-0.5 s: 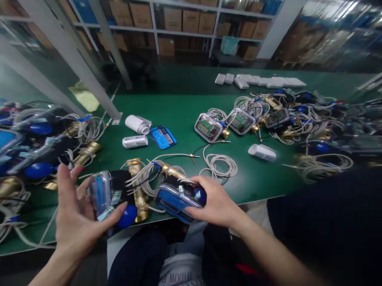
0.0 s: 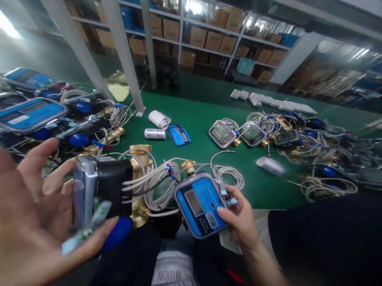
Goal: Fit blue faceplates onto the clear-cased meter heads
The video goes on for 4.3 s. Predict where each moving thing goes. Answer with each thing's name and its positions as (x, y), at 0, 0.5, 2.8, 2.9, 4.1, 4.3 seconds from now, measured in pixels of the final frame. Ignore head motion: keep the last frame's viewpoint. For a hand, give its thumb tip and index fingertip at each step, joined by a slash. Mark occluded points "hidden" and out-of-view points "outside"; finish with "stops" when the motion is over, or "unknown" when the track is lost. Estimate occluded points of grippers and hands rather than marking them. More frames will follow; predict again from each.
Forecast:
blue-faced meter with brass pipe: (202, 205) (194, 172) hidden (142, 104) (137, 109) (137, 109)
clear-cased meter with brass pipe: (222, 133) (222, 133) (224, 145) (226, 148) (203, 185) (211, 182)
right hand: (218, 204)/(221, 189) (202, 166)/(206, 165) (217, 138)/(220, 131) (218, 139)/(223, 133) (225, 192)/(221, 187) (235, 186)/(226, 184)

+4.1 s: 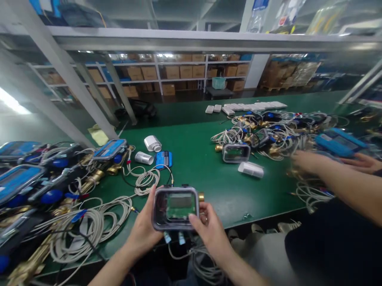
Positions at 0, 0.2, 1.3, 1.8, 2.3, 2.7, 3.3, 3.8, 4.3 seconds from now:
clear-cased meter with brass pipe: (175, 209) (185, 203) (179, 201) stops
blue faceplate: (164, 159) (164, 159) (164, 159) (164, 159) (164, 159) (164, 159) (164, 159) (164, 159) (188, 159)
silver label roll: (144, 158) (144, 158) (150, 160) (168, 161) (167, 158) (166, 163) (171, 162) (170, 154) (165, 141)
small silver barcode sticker: hidden hidden hidden hidden hidden hidden hidden (190, 153) (169, 150)
left hand: (167, 219)/(149, 183) (167, 216)/(163, 181) (147, 158)/(146, 153) (164, 163)/(162, 156) (166, 161)/(165, 156) (165, 160)/(163, 161) (170, 160)/(169, 160) (171, 149)/(168, 148) (168, 150)/(166, 154)
right hand: (189, 212)/(192, 206) (202, 202)/(201, 201) (162, 160)/(158, 158) (169, 161)/(169, 152) (168, 158)/(169, 149) (167, 157)/(170, 156) (176, 153)/(170, 151) (186, 147)/(186, 150) (186, 151)/(188, 143)

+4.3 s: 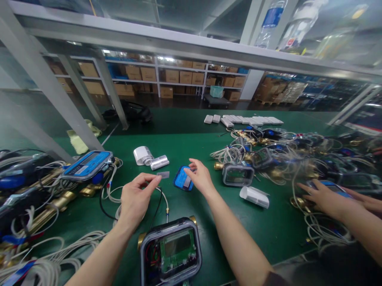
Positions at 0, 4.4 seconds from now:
right hand: (183, 172)/(186, 161) (120, 179)/(116, 186)

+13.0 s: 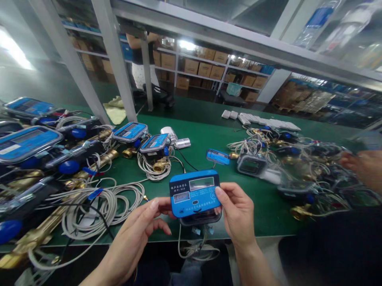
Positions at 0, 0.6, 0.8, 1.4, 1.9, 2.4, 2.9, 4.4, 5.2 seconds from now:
blue faceplate: (195, 193) (193, 193) (193, 193) (193, 192) (191, 192) (197, 191) (206, 192) (201, 207) (200, 206)
small silver barcode sticker: (181, 197) (180, 197) (180, 197) (179, 196) (177, 196) (181, 192) (192, 194) (191, 210) (191, 210)
left hand: (158, 198)/(175, 199) (159, 198)/(174, 199) (159, 199)/(174, 199) (160, 199)/(175, 199) (174, 203)/(173, 204) (175, 206)/(175, 197) (183, 208)/(180, 213) (185, 221)/(182, 226) (187, 221)/(183, 224)
right hand: (217, 188)/(215, 190) (214, 188)/(214, 190) (214, 187)/(214, 190) (213, 187)/(213, 189) (210, 188)/(211, 192) (219, 195)/(217, 196) (228, 196)/(226, 194) (220, 211)/(219, 218) (219, 208)/(219, 217)

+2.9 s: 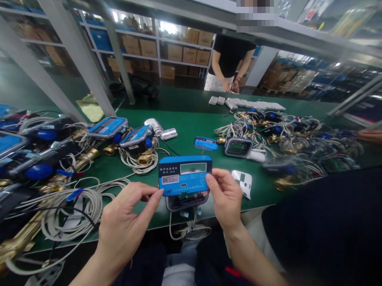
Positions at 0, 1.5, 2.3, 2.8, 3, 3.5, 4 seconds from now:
clear-cased meter with brass pipe: (187, 199) (187, 199) (187, 199) (187, 199) (187, 199) (187, 199) (188, 191)
blue faceplate: (185, 176) (186, 191) stops
small silver barcode sticker: (171, 180) (176, 195) stops
left hand: (162, 193)/(160, 199) (171, 206)/(170, 211) (172, 206)/(170, 209) (173, 205)/(170, 210) (173, 204)/(170, 210) (172, 198)/(161, 181) (176, 186)/(167, 168)
right hand: (207, 176)/(206, 175) (205, 192)/(205, 199) (205, 190)/(205, 198) (205, 190)/(205, 199) (205, 190)/(205, 198) (204, 191)/(208, 199) (199, 190)/(200, 183)

